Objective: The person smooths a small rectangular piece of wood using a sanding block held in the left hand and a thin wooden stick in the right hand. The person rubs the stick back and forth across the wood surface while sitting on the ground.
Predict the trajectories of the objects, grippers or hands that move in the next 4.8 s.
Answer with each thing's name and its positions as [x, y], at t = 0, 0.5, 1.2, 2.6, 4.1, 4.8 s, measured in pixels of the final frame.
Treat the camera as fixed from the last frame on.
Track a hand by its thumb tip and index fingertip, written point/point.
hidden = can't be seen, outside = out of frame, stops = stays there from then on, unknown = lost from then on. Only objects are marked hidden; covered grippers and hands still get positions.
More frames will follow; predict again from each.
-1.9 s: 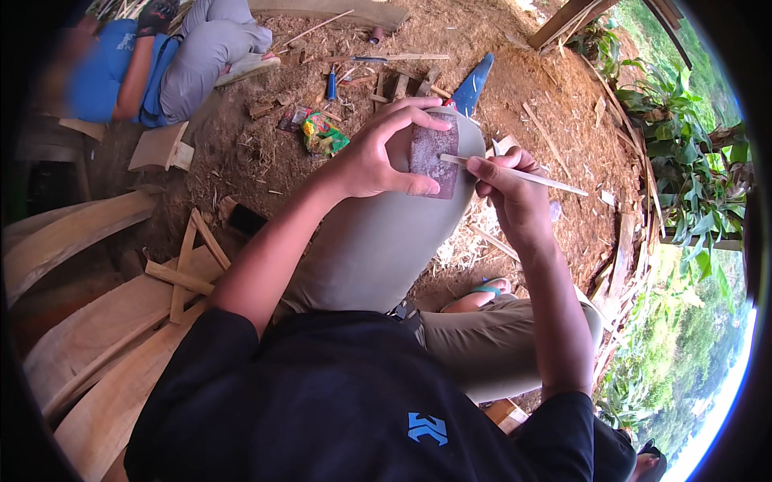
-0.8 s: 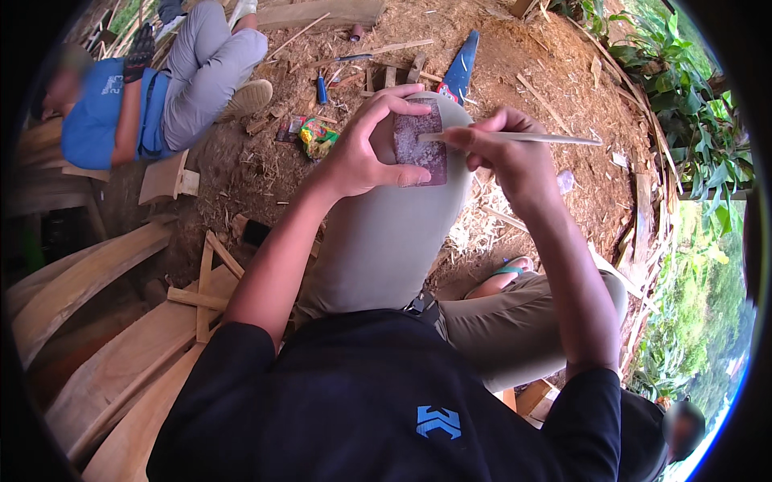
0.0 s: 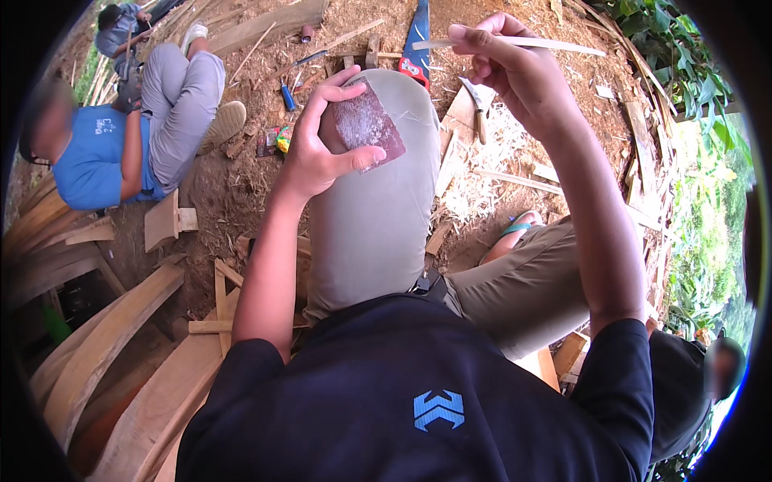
thin wooden stick: [509, 41] [478, 74] [459, 101] [471, 80] [471, 116] [468, 131]
right hand: [458, 33]/[469, 41] [433, 79]/[428, 85] [398, 116]/[416, 117] [398, 110]/[420, 112] [418, 118]/[435, 119] [414, 128]/[432, 129]

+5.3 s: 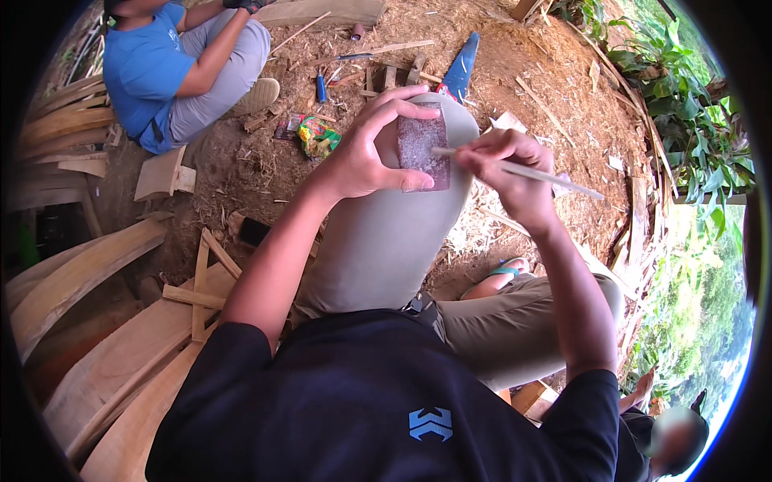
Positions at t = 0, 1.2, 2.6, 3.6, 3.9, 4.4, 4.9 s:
thin wooden stick: [519, 170] [522, 140] [537, 161] [622, 136] [644, 142] [645, 137] [620, 106]
reddish-brown sandpaper piece: [422, 146] [421, 149] [426, 152] [474, 152] [474, 152] [474, 152] [446, 148]
left hand: [426, 184]/[433, 116] [430, 184]/[436, 117] [436, 186]/[443, 118] [565, 94]/[571, 90] [590, 88]/[603, 93] [614, 119]/[607, 98] [539, 99]/[533, 85]
right hand: [467, 156]/[480, 161] [477, 133]/[499, 135] [472, 141]/[497, 148] [603, 115]/[609, 122] [630, 128]/[631, 129] [633, 133]/[636, 124] [592, 106]/[596, 95]

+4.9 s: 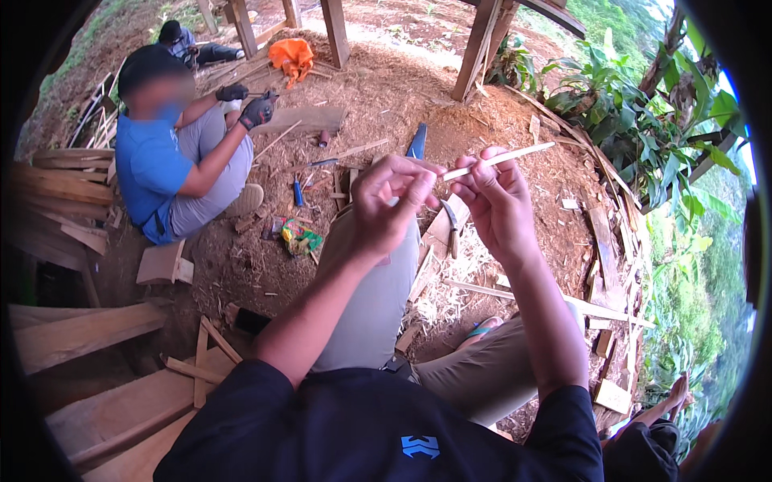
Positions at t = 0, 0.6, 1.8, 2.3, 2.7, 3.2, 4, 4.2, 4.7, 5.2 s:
thin wooden stick: [497, 159] [400, 207] [388, 167] [382, 158] [425, 170] [488, 139] [490, 159] [494, 161] [470, 177] [440, 262]
reddish-brown sandpaper piece: [373, 229] [370, 232] [379, 240] [381, 238] [380, 240] [371, 239] [382, 246] [382, 246] [382, 246] [368, 237]
left hand: [429, 180]/[427, 171] [396, 259]/[388, 197] [398, 267]/[377, 189] [397, 265]/[381, 190] [397, 270]/[382, 185] [398, 246]/[383, 172] [457, 175]/[461, 164] [452, 174]/[453, 161] [388, 195]/[392, 175] [384, 271]/[391, 222]
right hand: [478, 169]/[482, 159] [391, 236]/[385, 230] [384, 206]/[380, 201] [386, 199]/[381, 193] [398, 201]/[392, 193] [463, 144]/[463, 142] [483, 154]/[473, 162] [482, 152]/[473, 160] [441, 181]/[447, 181] [388, 265]/[401, 257]

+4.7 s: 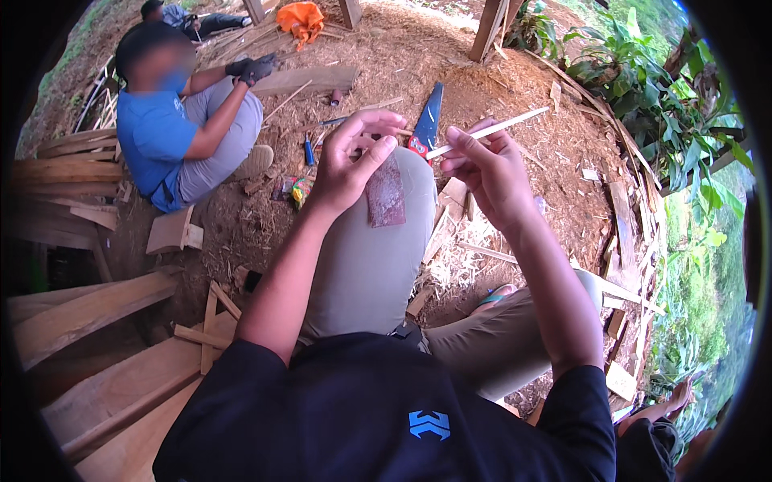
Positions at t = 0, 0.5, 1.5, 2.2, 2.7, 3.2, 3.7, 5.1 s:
thin wooden stick: [487, 130] [454, 220] [465, 199] [464, 192] [446, 209] [438, 219] [467, 187] [526, 129]
left hand: [398, 146]/[402, 126] [395, 229]/[402, 177] [384, 222]/[401, 174] [387, 224]/[402, 174] [382, 224]/[398, 174] [381, 226]/[399, 175] [377, 230]/[396, 172] [480, 127]/[475, 116]
right hand: [456, 132]/[462, 134] [398, 222]/[411, 213] [400, 211]/[413, 203] [403, 205]/[415, 199] [398, 216]/[402, 210] [391, 227]/[391, 220] [411, 207]/[422, 206] [515, 108]/[498, 124]

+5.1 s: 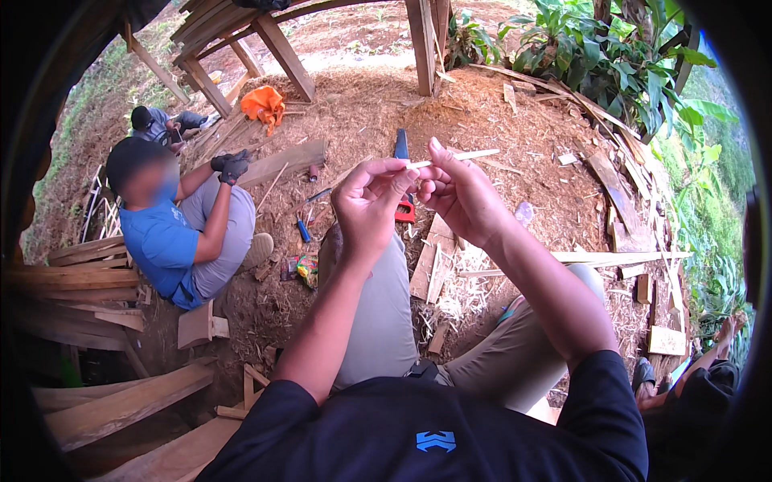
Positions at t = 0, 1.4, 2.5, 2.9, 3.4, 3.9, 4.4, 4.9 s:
thin wooden stick: [451, 158] [431, 151] [516, 163] [507, 159] [504, 141] [497, 149] [493, 155] [488, 164]
left hand: [409, 174]/[403, 166] [382, 148]/[377, 142] [467, 209]/[474, 208] [456, 205]/[461, 200] [451, 197]/[449, 186] [449, 198]/[451, 190] [448, 198]/[452, 189] [439, 190]/[437, 174]
right hand: [434, 144]/[426, 164] [417, 179]/[435, 158] [511, 125]/[503, 161] [499, 144]/[490, 163] [496, 144]/[484, 146] [486, 155]/[474, 152] [489, 151]/[467, 152] [484, 166]/[470, 164]

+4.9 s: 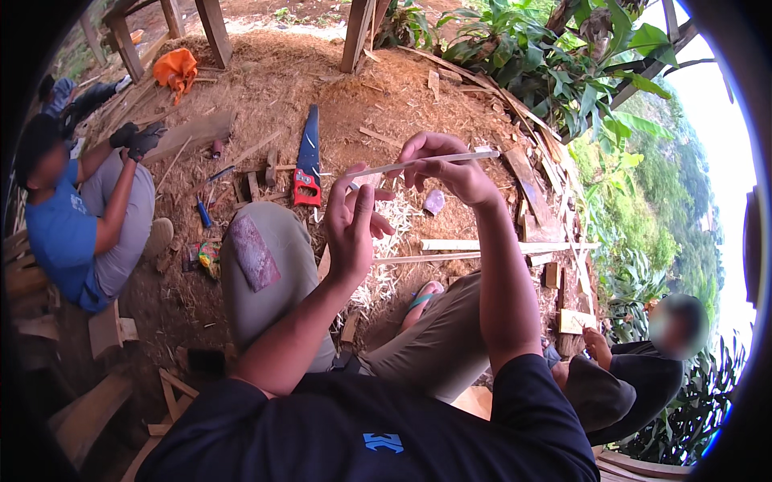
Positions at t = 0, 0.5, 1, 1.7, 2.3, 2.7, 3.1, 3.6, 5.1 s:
thin wooden stick: [422, 161] [415, 145] [405, 144] [391, 142] [389, 139] [390, 139] [389, 139] [389, 138] [436, 151]
left hand: [366, 185]/[363, 165] [353, 185]/[365, 194] [393, 208]/[394, 222] [384, 202]/[389, 218] [380, 201]/[387, 217] [382, 202]/[387, 218] [380, 203]/[385, 220] [380, 202]/[386, 221] [356, 173]/[369, 190]
right hand: [419, 164]/[402, 159] [421, 142]/[409, 136] [409, 138]/[393, 138] [393, 153]/[383, 148] [392, 156]/[381, 148] [392, 157]/[381, 148] [391, 158]/[380, 148] [390, 163]/[380, 147] [479, 137]/[474, 135]

